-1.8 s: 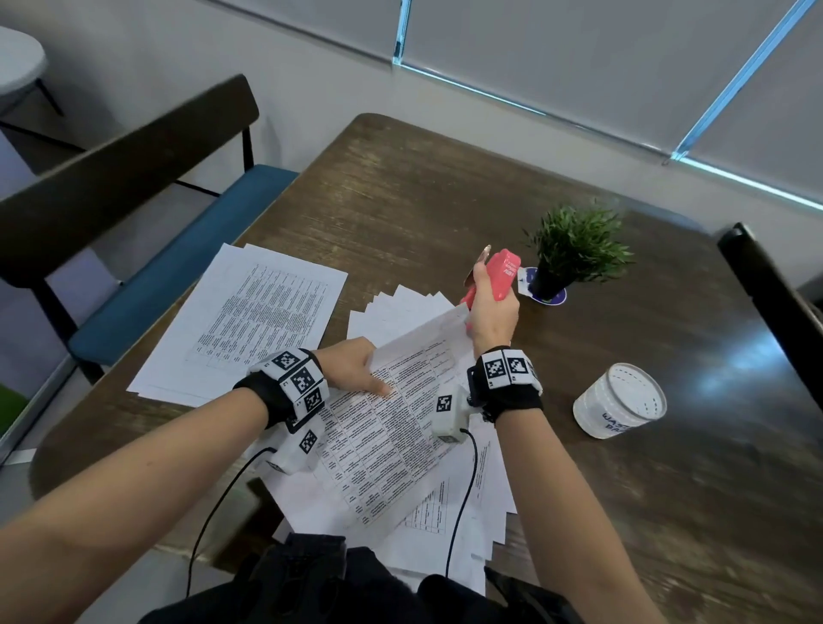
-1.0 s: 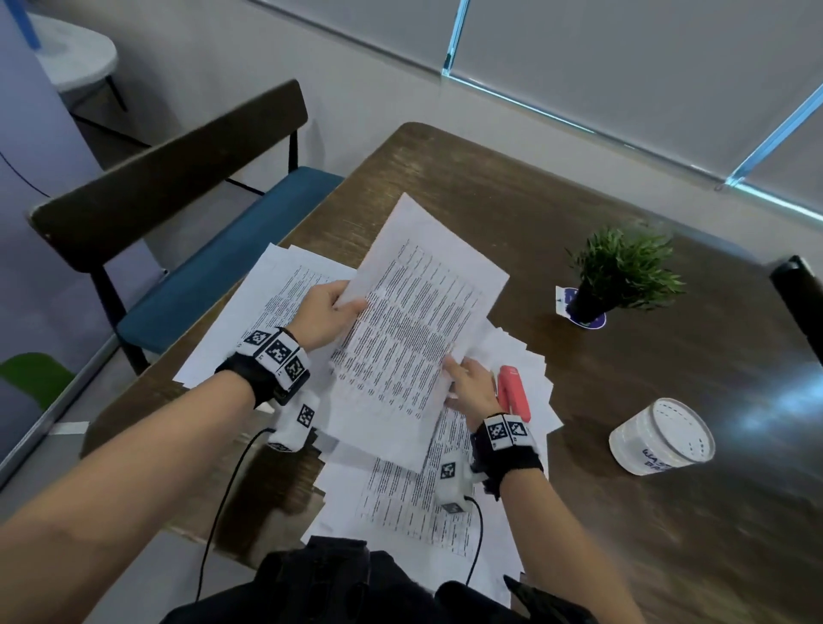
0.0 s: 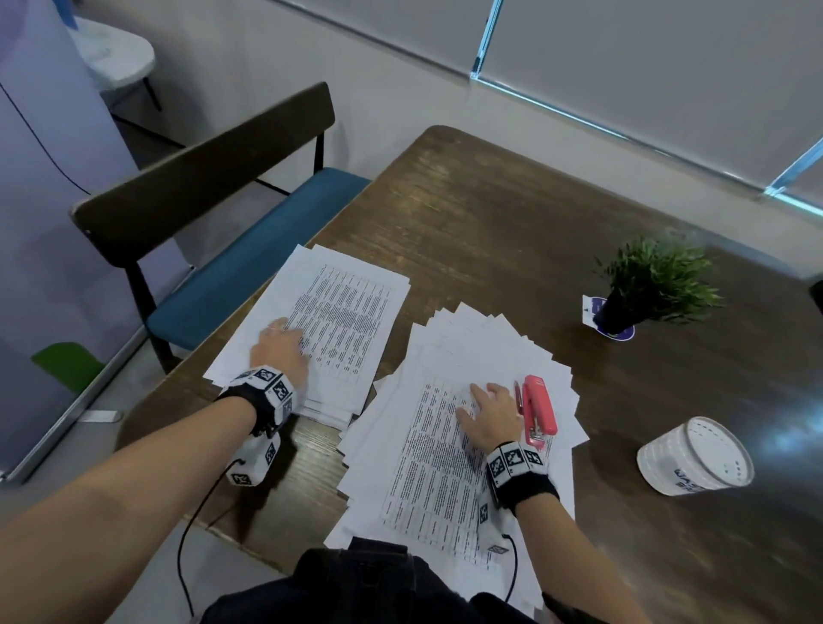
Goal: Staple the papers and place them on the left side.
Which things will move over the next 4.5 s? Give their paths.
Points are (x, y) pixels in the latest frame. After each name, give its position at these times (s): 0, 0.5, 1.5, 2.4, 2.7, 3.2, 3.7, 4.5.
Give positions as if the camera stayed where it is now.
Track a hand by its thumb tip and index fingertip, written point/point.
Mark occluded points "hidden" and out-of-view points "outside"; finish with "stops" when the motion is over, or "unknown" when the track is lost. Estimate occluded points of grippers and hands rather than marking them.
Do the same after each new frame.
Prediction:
red stapler: (538, 409) (538, 409) (535, 427) (506, 425) (514, 408) (511, 428) (499, 416) (495, 408)
set of printed sheets: (440, 463) (440, 463) (449, 475) (444, 473) (478, 470) (483, 529) (483, 531) (471, 513)
left hand: (304, 352)/(300, 330) (352, 392)/(326, 347) (423, 429)/(412, 379) (442, 385)/(437, 347) (449, 393)/(434, 363) (454, 432)/(440, 426) (467, 438)/(462, 411) (467, 439)/(460, 416)
right hand: (457, 406)/(472, 384) (454, 412)/(473, 385) (525, 413)/(546, 428) (504, 423)/(522, 426) (509, 405)/(528, 409) (510, 426)/(525, 427) (492, 419)/(508, 417) (490, 412)/(505, 417)

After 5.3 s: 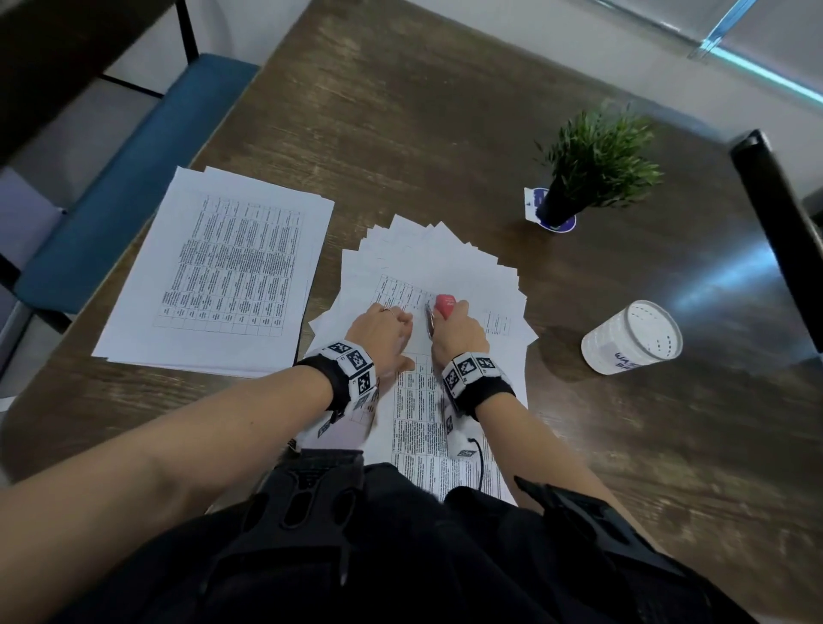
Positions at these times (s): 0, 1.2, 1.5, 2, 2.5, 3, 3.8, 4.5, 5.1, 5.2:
red stapler: (445, 309) (428, 302) (425, 294) (424, 289) (423, 293) (438, 319) (464, 359) (502, 354) (538, 372) (538, 372)
left hand: (418, 363)/(406, 328) (419, 359)/(396, 321) (420, 360)/(395, 320) (421, 359)/(396, 319) (416, 347)/(396, 332) (442, 340)/(419, 325) (461, 380)/(444, 367) (459, 348)/(456, 343) (492, 339)/(498, 335) (520, 340)/(524, 334)
right hand: (438, 308)/(454, 318) (422, 305)/(440, 308) (419, 297)/(437, 300) (418, 292)/(435, 295) (435, 276)/(438, 294) (469, 295)/(459, 322) (494, 330)/(486, 363) (505, 371)/(513, 343) (575, 376)/(570, 365) (571, 400)/(580, 379)

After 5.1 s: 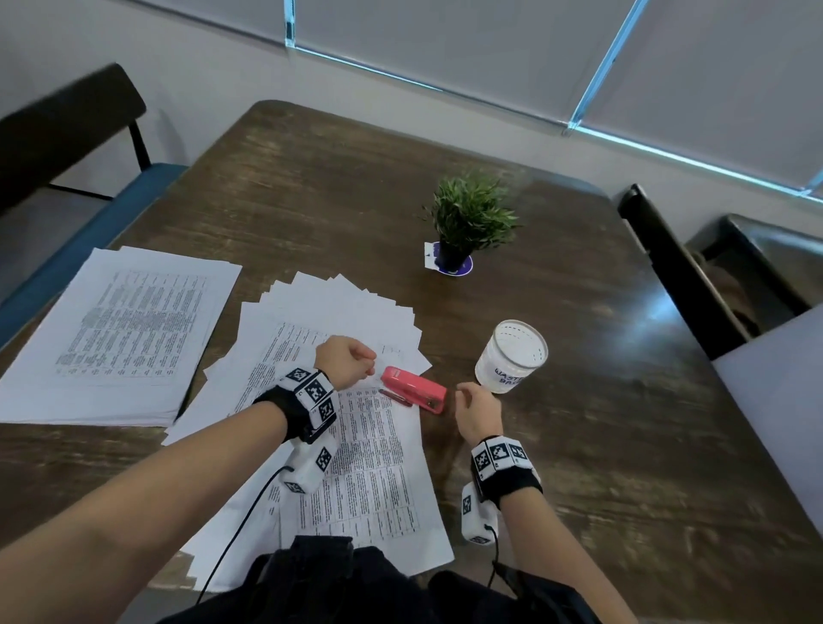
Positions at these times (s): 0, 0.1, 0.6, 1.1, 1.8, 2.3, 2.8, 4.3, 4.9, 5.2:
red stapler: (413, 389) (413, 389) (413, 389) (413, 389) (455, 391) (475, 406) stops
set of printed sheets: (360, 457) (360, 457) (360, 457) (360, 457) (360, 457) (349, 454) (374, 464) (370, 419) (418, 293) (397, 319)
left hand: (370, 364)/(375, 360) (394, 361)/(398, 356) (527, 336)/(536, 339) (501, 331)/(508, 327) (357, 414)/(335, 369) (347, 415)/(336, 360) (330, 388)/(313, 359) (351, 354)/(340, 346) (391, 278)/(385, 260) (390, 240)/(377, 218)
right hand: (458, 393)/(458, 385) (462, 418)/(473, 398) (469, 475)/(476, 406) (469, 459)/(480, 411) (451, 395)/(452, 383) (422, 409)/(429, 401) (431, 411)/(437, 402) (416, 385)/(434, 378) (452, 297)/(463, 282) (458, 265)/(473, 254)

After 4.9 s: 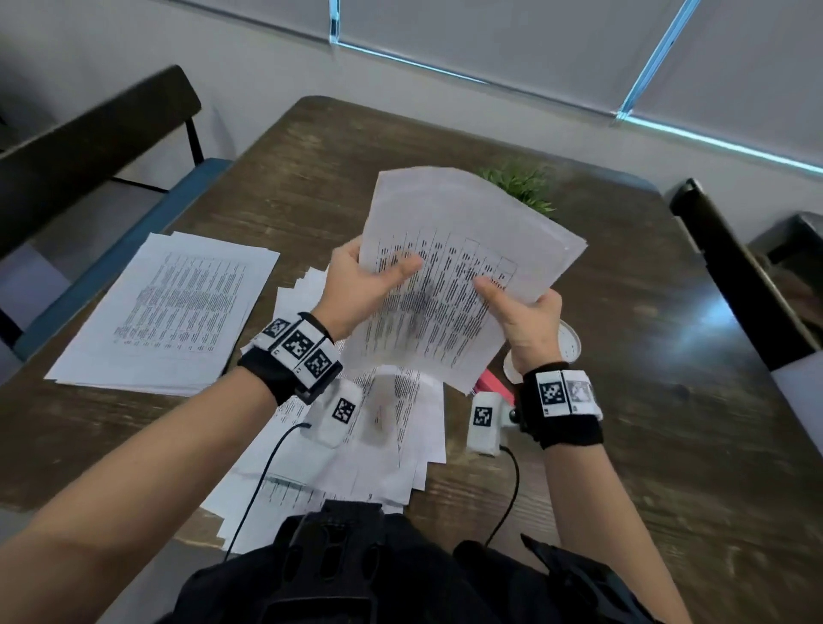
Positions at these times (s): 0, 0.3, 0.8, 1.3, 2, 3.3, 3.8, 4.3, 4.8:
red stapler: (494, 387) (494, 387) (494, 387) (494, 387) (494, 387) (500, 255) (496, 245) (491, 247) (452, 341)
set of printed sheets: (444, 280) (420, 305) (407, 308) (403, 293) (377, 329) (387, 382) (386, 397) (382, 395) (334, 362)
left hand: (414, 262)/(409, 243) (414, 222)/(402, 201) (401, 214)/(386, 206) (390, 260)/(374, 242) (367, 323)/(353, 307) (389, 369)/(378, 352) (392, 376)/(388, 357) (389, 373)/(383, 361) (320, 318)/(314, 315)
right hand: (476, 282)/(488, 268) (483, 249)/(499, 239) (457, 257)/(472, 248) (444, 278)/(460, 263) (475, 331)/(476, 350) (484, 240)/(501, 237) (508, 223)/(485, 236) (479, 226)/(466, 254) (446, 351)/(452, 358)

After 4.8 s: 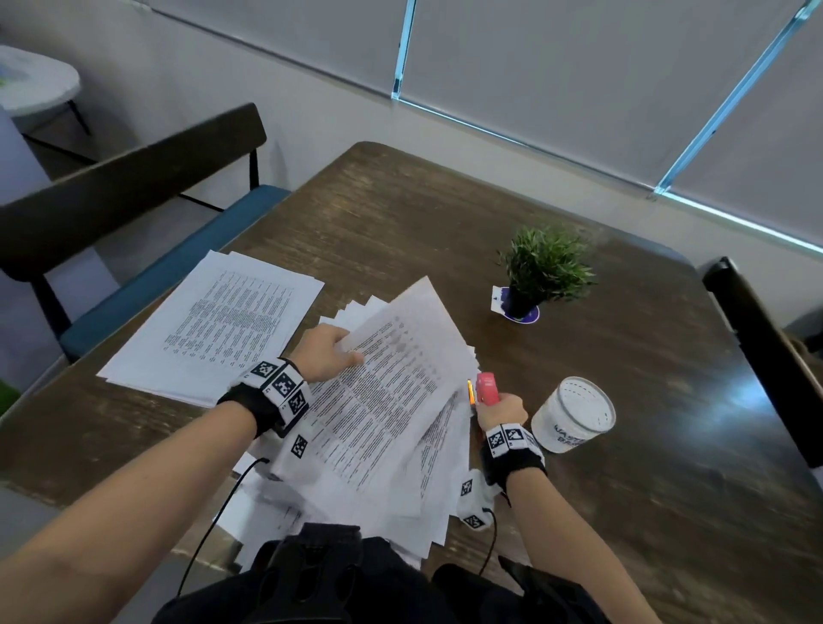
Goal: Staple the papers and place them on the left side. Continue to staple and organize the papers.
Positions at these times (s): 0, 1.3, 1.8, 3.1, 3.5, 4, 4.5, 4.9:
red stapler: (486, 392) (472, 415) (472, 415) (468, 386) (420, 392) (415, 391) (374, 400) (367, 400)
set of printed sheets: (373, 399) (247, 322) (234, 327) (220, 324) stops
set of printed sheets: (431, 457) (431, 457) (431, 457) (324, 387) (362, 429) (385, 441) (418, 447) (421, 445)
left hand: (363, 353)/(357, 349) (182, 325)/(181, 331) (166, 342)/(158, 331) (323, 373)/(301, 372) (322, 384)/(309, 385) (345, 366)/(346, 351) (346, 414)/(352, 388) (339, 406)/(334, 399)
right hand: (477, 402)/(482, 409) (374, 383)/(382, 381) (368, 386)/(381, 381) (470, 397)/(482, 381) (426, 391)/(423, 372) (421, 396)/(426, 388) (371, 408)/(384, 393) (362, 407)/(375, 397)

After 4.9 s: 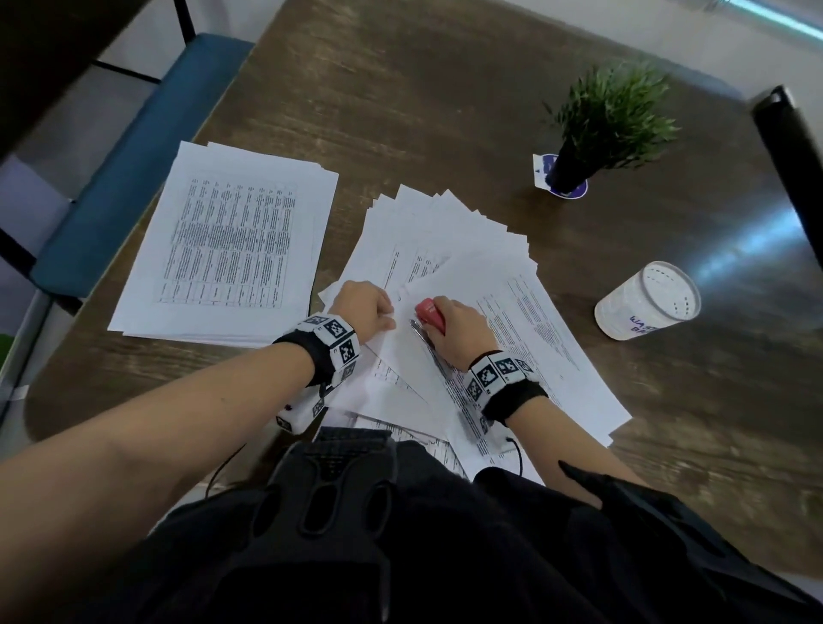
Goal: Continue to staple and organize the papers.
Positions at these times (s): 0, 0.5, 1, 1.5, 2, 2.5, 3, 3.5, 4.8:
red stapler: (431, 316) (423, 314) (418, 310) (417, 305) (409, 284) (420, 305) (423, 316) (437, 314) (479, 344)
left hand: (396, 325)/(387, 316) (398, 322)/(390, 314) (399, 320)/(390, 306) (399, 319)/(390, 306) (396, 321)/(390, 306) (415, 314)/(396, 288) (398, 315)/(400, 317) (369, 306)/(379, 308) (674, 285)/(681, 292)
right hand: (424, 323)/(433, 310) (416, 317)/(434, 309) (410, 313)/(427, 306) (408, 307)/(428, 306) (401, 283)/(420, 285) (438, 272)/(428, 302) (440, 283)/(442, 318) (428, 308)/(445, 321) (544, 386)/(547, 361)

